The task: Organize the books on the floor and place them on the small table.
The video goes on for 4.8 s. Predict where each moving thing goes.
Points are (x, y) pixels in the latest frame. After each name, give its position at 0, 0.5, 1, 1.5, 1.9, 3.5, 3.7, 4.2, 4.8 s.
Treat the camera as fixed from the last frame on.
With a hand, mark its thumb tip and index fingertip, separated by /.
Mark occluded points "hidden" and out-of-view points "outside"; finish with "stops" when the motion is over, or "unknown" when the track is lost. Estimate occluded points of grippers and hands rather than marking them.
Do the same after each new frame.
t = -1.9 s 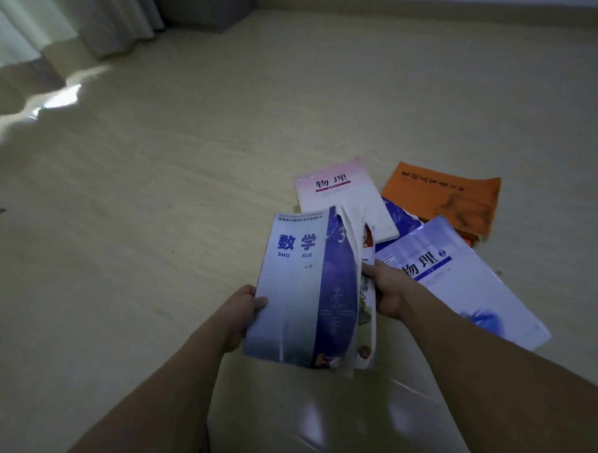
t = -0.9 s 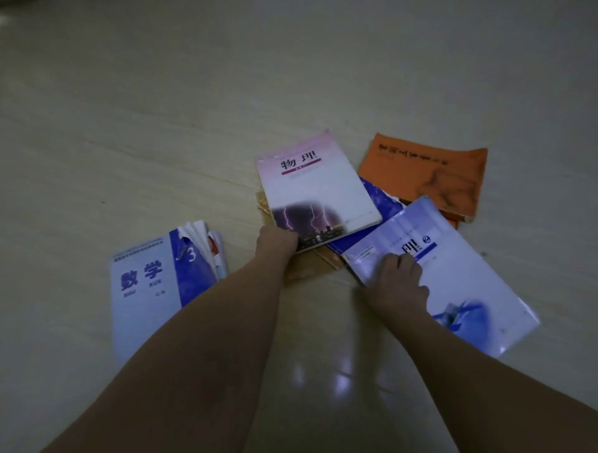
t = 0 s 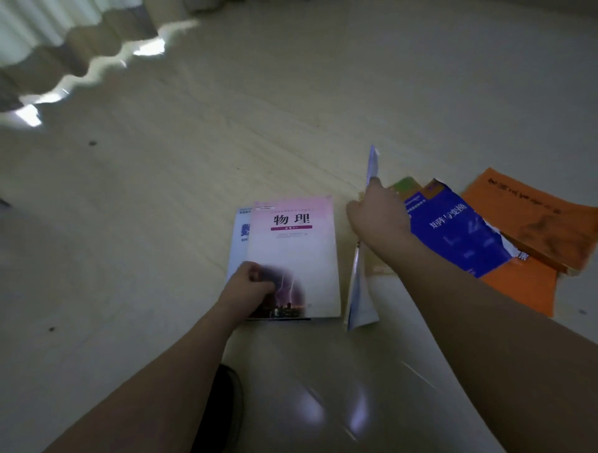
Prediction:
pink physics textbook: (293, 259) (259, 244) (259, 244) (259, 244) (259, 244) hidden hidden hidden hidden
lavender physics 2 textbook: (363, 252) (301, 255) (327, 221) stops
bunch of thin booklets with dark blue cover: (453, 232) (453, 232) (449, 232) (425, 238) (401, 239) (279, 244) stops
orange Song poetry book: (533, 219) (533, 219) (533, 219) (533, 219) (533, 219) (533, 219) (533, 219) (524, 216) (505, 260)
orange physics lecture book: (523, 285) (523, 285) (523, 285) (523, 285) (523, 285) (523, 285) (523, 285) (523, 285) (515, 319)
left hand: (274, 289)/(263, 279) (261, 283)/(263, 288) (332, 240)/(336, 244) (398, 234)/(363, 232) (399, 225)/(393, 227) (356, 226)/(366, 226) (422, 235)/(427, 237) (473, 221)/(475, 227) (485, 234)/(482, 225)
right hand: (357, 202)/(368, 191) (281, 200)/(280, 199) (398, 231)/(409, 229) (461, 241)/(490, 228) (427, 245)/(447, 236) (435, 257)/(448, 253) (507, 267)/(529, 269) (560, 250)/(560, 262) (546, 249)/(550, 274)

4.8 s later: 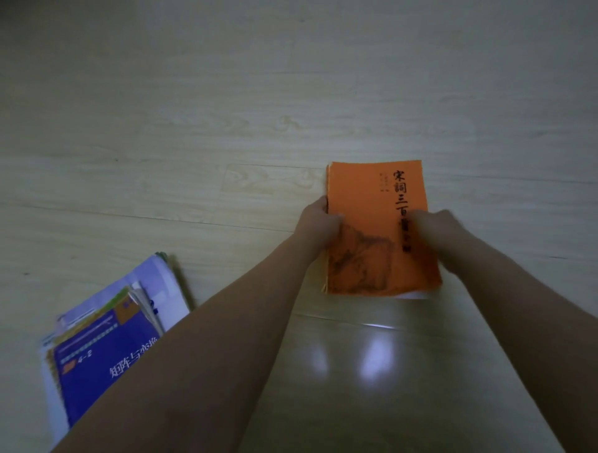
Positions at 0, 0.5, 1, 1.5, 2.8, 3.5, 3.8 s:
lavender physics 2 textbook: (163, 290) (163, 290) (163, 290) (163, 290) (163, 296) (173, 293) (184, 298)
bunch of thin booklets with dark blue cover: (107, 355) (107, 355) (107, 355) hidden hidden (79, 450) (87, 451)
orange Song poetry book: (378, 227) (372, 267) (191, 300) (95, 404) (92, 405) (116, 404) (126, 409)
orange physics lecture book: (411, 295) (409, 348) (245, 407) outside hidden hidden hidden
left hand: (342, 215)/(338, 201) (342, 254)/(343, 259) (136, 296)/(162, 296) (55, 401)/(57, 408) (61, 399)/(91, 393) (43, 405)/(93, 394) (59, 404)/(99, 393)
right hand: (403, 208)/(422, 225) (385, 250)/(383, 259) (203, 262)/(198, 285) (103, 376)/(121, 373) (86, 374)/(126, 349) (130, 341)/(141, 357) (125, 364)/(150, 372)

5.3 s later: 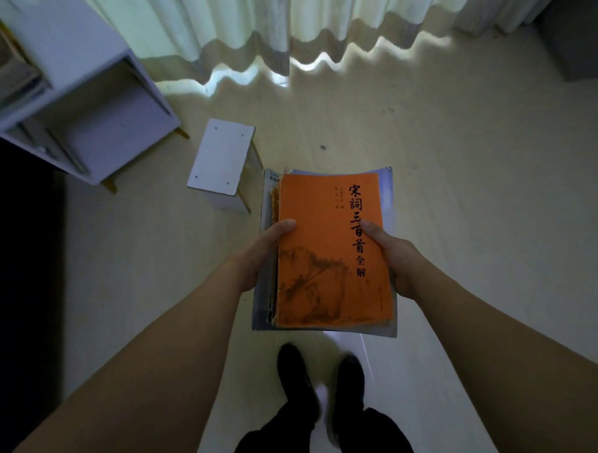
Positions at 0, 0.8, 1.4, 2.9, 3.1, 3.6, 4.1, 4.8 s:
lavender physics 2 textbook: (387, 205) (253, 115) (132, 16) outside outside (130, 44) stops
bunch of thin booklets with dark blue cover: (274, 262) (164, 179) (51, 84) (13, 18) (10, 16) hidden hidden (85, 50)
orange Song poetry book: (332, 249) (199, 147) (80, 46) (54, 10) (55, 12) outside outside outside
left hand: (297, 221)/(298, 227) (159, 119)/(175, 141) (23, 14)/(56, 53) (17, 3)/(20, 40) (11, 5)/(7, 24) outside outside outside
right hand: (361, 223)/(355, 239) (209, 117)/(219, 140) (84, 8)/(98, 34) outside outside/(88, 1) outside outside outside

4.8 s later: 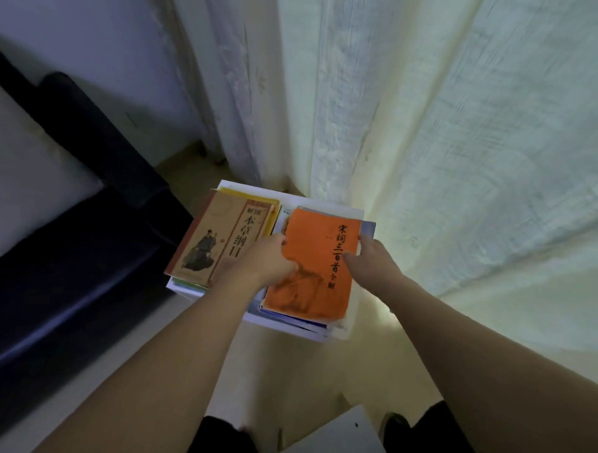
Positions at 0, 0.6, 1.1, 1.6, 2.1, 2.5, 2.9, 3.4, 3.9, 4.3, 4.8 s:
orange Song poetry book: (315, 264) (314, 266) (315, 265) (313, 264) (186, 326) (207, 345) (211, 322) (212, 298) (211, 286) (212, 290) (211, 308)
left hand: (300, 265)/(291, 246) (304, 267)/(297, 235) (305, 265)/(300, 234) (300, 248)/(294, 239) (143, 316)/(134, 306) (180, 334)/(181, 329) (196, 314)/(194, 311) (196, 309)/(198, 305) (199, 300)/(202, 302) (202, 298)/(203, 302) (200, 314)/(198, 310)
right hand: (346, 253)/(344, 250) (320, 245)/(328, 229) (320, 244)/(329, 228) (317, 244)/(354, 216) (190, 284)/(203, 285) (204, 313)/(212, 308) (221, 300)/(231, 292) (220, 285)/(216, 298) (216, 277)/(213, 286) (220, 283)/(223, 285) (222, 320)/(228, 309)

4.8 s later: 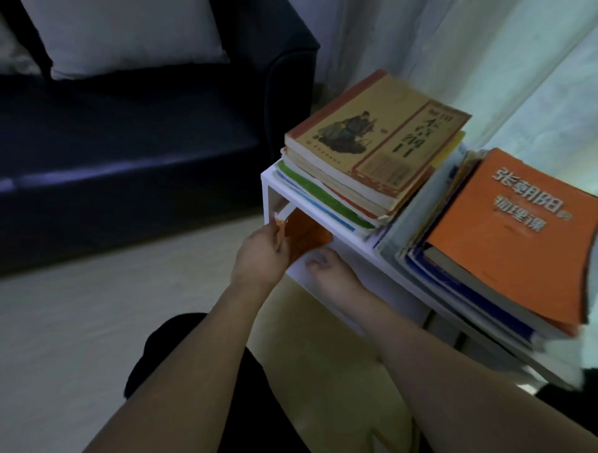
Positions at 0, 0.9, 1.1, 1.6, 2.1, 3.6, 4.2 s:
orange Song poetry book: (301, 234) (290, 223) stops
orange physics lecture book: (514, 238) (514, 238) (487, 226) (480, 231) (478, 230) (458, 206) (328, 275)
left hand: (285, 233)/(281, 229) (522, 190)/(527, 179) (487, 212)/(481, 196) (475, 218)/(466, 208) (488, 207)/(462, 206) (512, 143)/(482, 116) (297, 287)/(304, 268)
right hand: (308, 260)/(315, 251) outside (586, 239)/outside (560, 224)/(568, 232) (546, 233)/(552, 230) outside/(575, 148) (430, 272)/(404, 282)

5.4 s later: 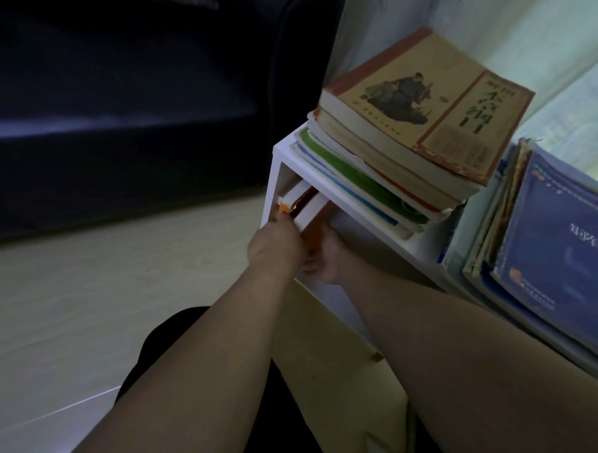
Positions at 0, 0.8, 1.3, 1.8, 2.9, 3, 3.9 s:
bunch of thin booklets with dark blue cover: (556, 238) (556, 238) (556, 238) (556, 238) (534, 248) (535, 248) (517, 248)
orange physics lecture book: (315, 222) (309, 213) (308, 213) (312, 222) (402, 260) stops
left hand: (301, 243)/(287, 224) (302, 227)/(288, 211) (306, 219)/(288, 209) (308, 225)/(294, 228) (549, 254)/(508, 223) (554, 252)/(514, 216) (561, 241)/(525, 209)

